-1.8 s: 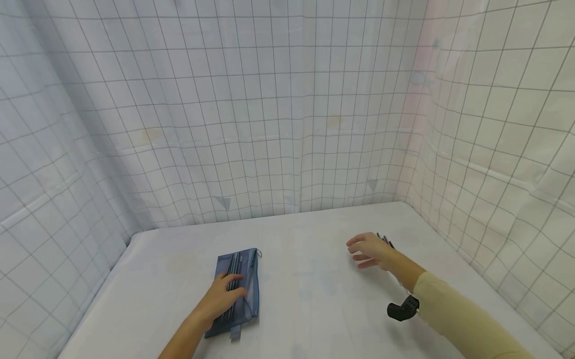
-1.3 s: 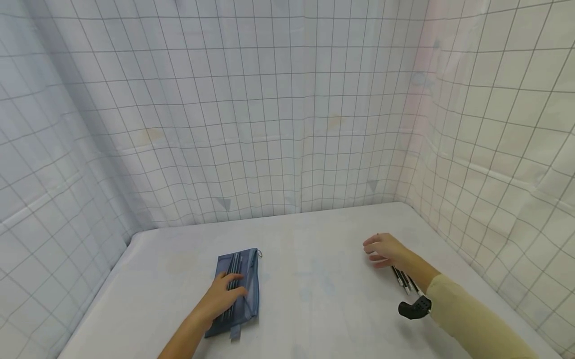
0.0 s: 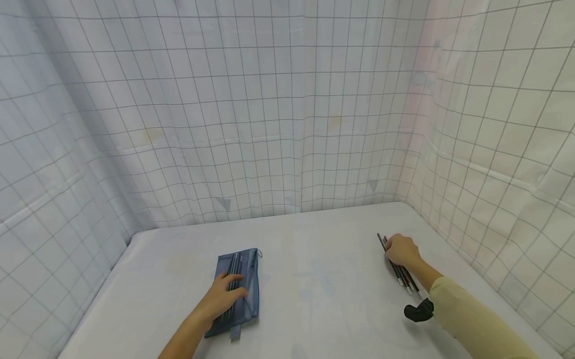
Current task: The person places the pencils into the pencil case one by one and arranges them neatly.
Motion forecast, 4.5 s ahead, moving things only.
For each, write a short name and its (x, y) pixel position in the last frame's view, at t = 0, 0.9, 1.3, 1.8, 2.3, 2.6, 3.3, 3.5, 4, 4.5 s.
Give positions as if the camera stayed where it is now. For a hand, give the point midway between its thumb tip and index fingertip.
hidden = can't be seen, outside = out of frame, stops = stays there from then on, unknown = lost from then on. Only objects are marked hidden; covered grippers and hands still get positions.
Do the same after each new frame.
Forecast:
black pencil with white eraser: (392, 262) (387, 257) (382, 251) (373, 247) (362, 246) (357, 247) (338, 251) (332, 254) (321, 256) (301, 261)
right hand: (378, 251) (374, 249) (370, 241) (362, 238) (352, 238) (347, 237) (328, 241) (322, 244) (310, 246) (291, 253)

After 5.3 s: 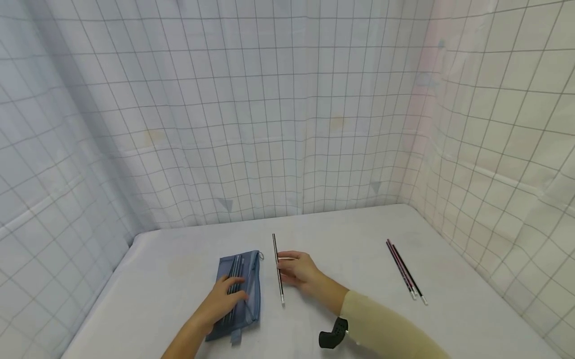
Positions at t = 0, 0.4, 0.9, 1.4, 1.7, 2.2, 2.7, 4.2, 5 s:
black pencil with white eraser: (279, 270) (272, 275) (264, 285) (258, 287) (254, 284) hidden hidden hidden hidden
right hand: (268, 260) (261, 264) (252, 276) (246, 272) (244, 272) (243, 272) (248, 270) (292, 257) (308, 256)

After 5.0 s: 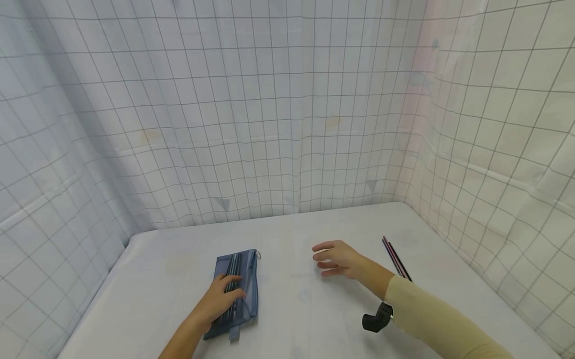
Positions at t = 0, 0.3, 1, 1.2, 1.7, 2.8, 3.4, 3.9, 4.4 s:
dark pencil with white eraser: (396, 267) (396, 267) (396, 267) (396, 267) (396, 267) (396, 266) (394, 266) (388, 259) (373, 257)
right hand: (305, 254) (313, 252) (332, 249) (342, 246) (357, 242) (380, 251) (378, 251) (371, 243) (357, 242)

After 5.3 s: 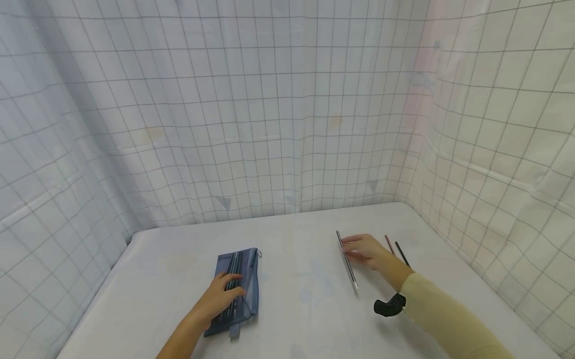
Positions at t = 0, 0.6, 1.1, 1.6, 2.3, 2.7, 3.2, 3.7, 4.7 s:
dark pencil with white eraser: (348, 262) (321, 269) (298, 275) (282, 276) (260, 279) (252, 280) hidden hidden hidden
right hand: (333, 246) (306, 254) (282, 260) (267, 261) (245, 266) (243, 263) (242, 261) (252, 259) (305, 248)

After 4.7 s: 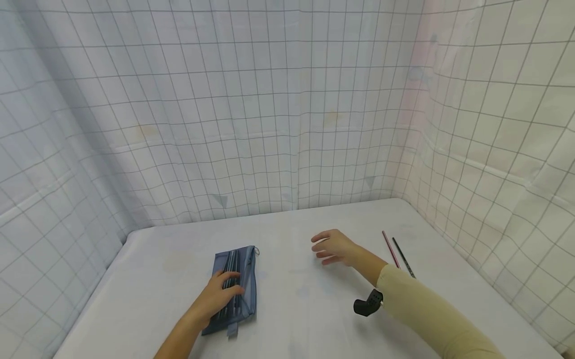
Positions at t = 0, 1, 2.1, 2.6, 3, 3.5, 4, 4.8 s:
red pencil with white eraser: (394, 257) (394, 257) (394, 258) (393, 257) (393, 254) (381, 249) (359, 251) (320, 261)
right hand: (303, 245) (350, 237) (378, 244) (381, 248) (378, 246) (367, 238) (346, 240) (306, 250)

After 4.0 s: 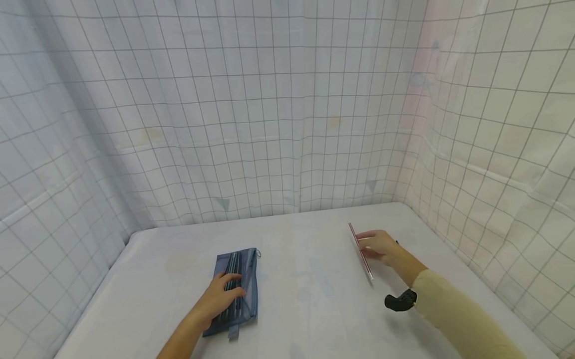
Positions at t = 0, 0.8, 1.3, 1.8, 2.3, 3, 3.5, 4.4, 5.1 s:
red pencil with white eraser: (361, 254) (322, 264) (300, 268) (281, 275) (267, 282) (247, 277) (242, 280) stops
right hand: (348, 244) (308, 253) (285, 257) (267, 263) (251, 272) (240, 268) (247, 266) (277, 256) (300, 252)

